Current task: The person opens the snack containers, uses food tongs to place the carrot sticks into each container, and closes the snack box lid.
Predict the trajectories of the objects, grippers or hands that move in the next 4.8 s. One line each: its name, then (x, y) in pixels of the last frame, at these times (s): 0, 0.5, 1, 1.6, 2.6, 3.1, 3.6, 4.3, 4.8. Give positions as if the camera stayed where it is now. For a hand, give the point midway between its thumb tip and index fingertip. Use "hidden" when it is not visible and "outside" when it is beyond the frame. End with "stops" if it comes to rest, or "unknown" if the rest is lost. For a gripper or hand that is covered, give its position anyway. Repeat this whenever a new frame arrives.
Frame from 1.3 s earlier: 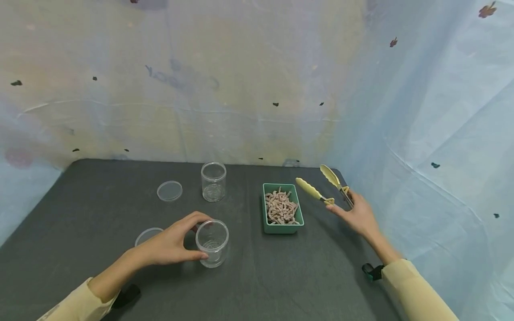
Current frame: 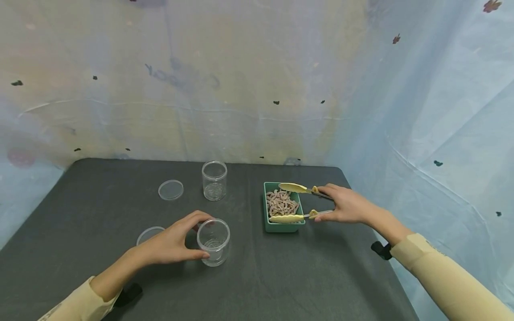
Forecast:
yellow-tipped food tongs: (315, 202) (311, 201) (310, 201) (311, 200) (316, 201) (318, 201) (321, 201) (326, 199) (326, 200)
bunch of pinkish snack sticks: hidden hidden hidden hidden (279, 201) (280, 201) (279, 197) (282, 190) (283, 190)
right hand: (313, 204) (309, 203) (307, 203) (310, 203) (316, 204) (317, 205) (321, 205) (326, 203) (326, 204)

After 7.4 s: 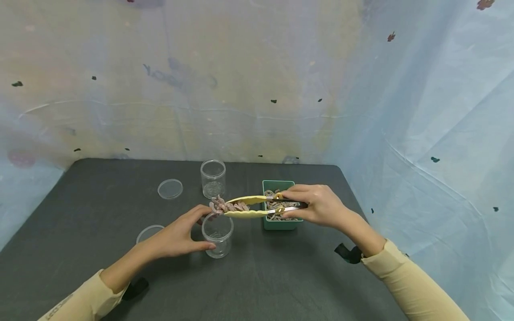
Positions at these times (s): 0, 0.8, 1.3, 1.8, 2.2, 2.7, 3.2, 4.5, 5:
yellow-tipped food tongs: (278, 203) (264, 209) (261, 214) (261, 219) (261, 219) (261, 218) (261, 218) (311, 195) (307, 194)
bunch of pinkish snack sticks: (226, 207) (214, 216) (211, 217) (211, 219) (211, 218) (219, 242) stops
right hand: (278, 208) (263, 215) (260, 220) (259, 224) (258, 224) (261, 224) (260, 222) (310, 199) (306, 197)

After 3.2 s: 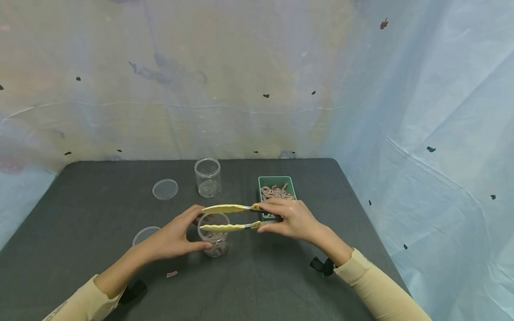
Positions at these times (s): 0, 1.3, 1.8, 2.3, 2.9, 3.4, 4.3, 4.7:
yellow-tipped food tongs: (257, 216) (307, 191) (303, 189) (299, 187) (298, 187) (300, 191) (309, 192) (314, 191)
right hand: (255, 220) (306, 195) (302, 192) (298, 189) (297, 191) (300, 195) (308, 196) (313, 195)

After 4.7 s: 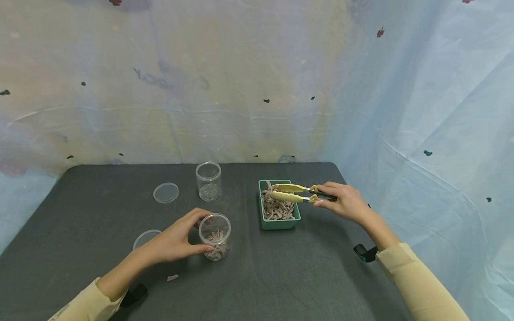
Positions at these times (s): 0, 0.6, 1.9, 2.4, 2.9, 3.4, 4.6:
yellow-tipped food tongs: (313, 193) (314, 195) (306, 191) (288, 198) (269, 208) (261, 215) (263, 217)
bunch of pinkish snack sticks: (271, 190) (271, 190) (258, 184) (236, 197) (215, 211) (209, 220) (216, 235)
right hand: (313, 198) (314, 199) (305, 196) (286, 204) (267, 213) (259, 220) (262, 220)

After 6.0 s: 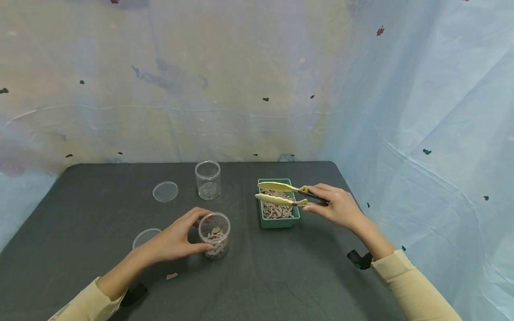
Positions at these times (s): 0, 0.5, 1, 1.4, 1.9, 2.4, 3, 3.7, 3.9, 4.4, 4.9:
yellow-tipped food tongs: (304, 196) (310, 197) (311, 194) (307, 193) (305, 192) (304, 193) (304, 193) (307, 193) (308, 194) (311, 194) (316, 195)
right hand: (302, 201) (310, 200) (312, 198) (307, 195) (304, 196) (304, 196) (304, 196) (306, 197) (307, 198) (311, 200) (315, 200)

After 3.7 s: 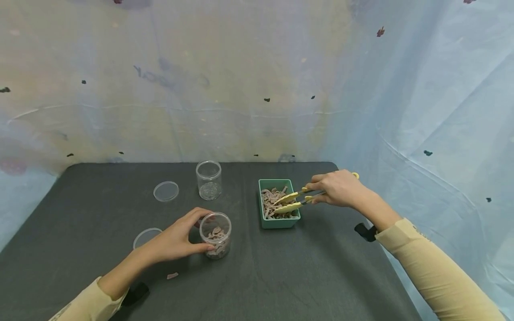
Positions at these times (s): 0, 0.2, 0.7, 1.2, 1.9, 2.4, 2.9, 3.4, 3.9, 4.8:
yellow-tipped food tongs: (308, 193) (309, 194) (312, 195) (316, 196) (322, 194) (324, 196) (324, 192) (322, 189) (313, 189) (283, 203)
bunch of pinkish snack sticks: (275, 205) (275, 205) (274, 204) (274, 200) (274, 195) (274, 193) (274, 189) (269, 183) (257, 184) (221, 208)
right hand: (307, 198) (308, 198) (311, 200) (316, 200) (323, 197) (323, 199) (324, 197) (322, 194) (312, 194) (281, 206)

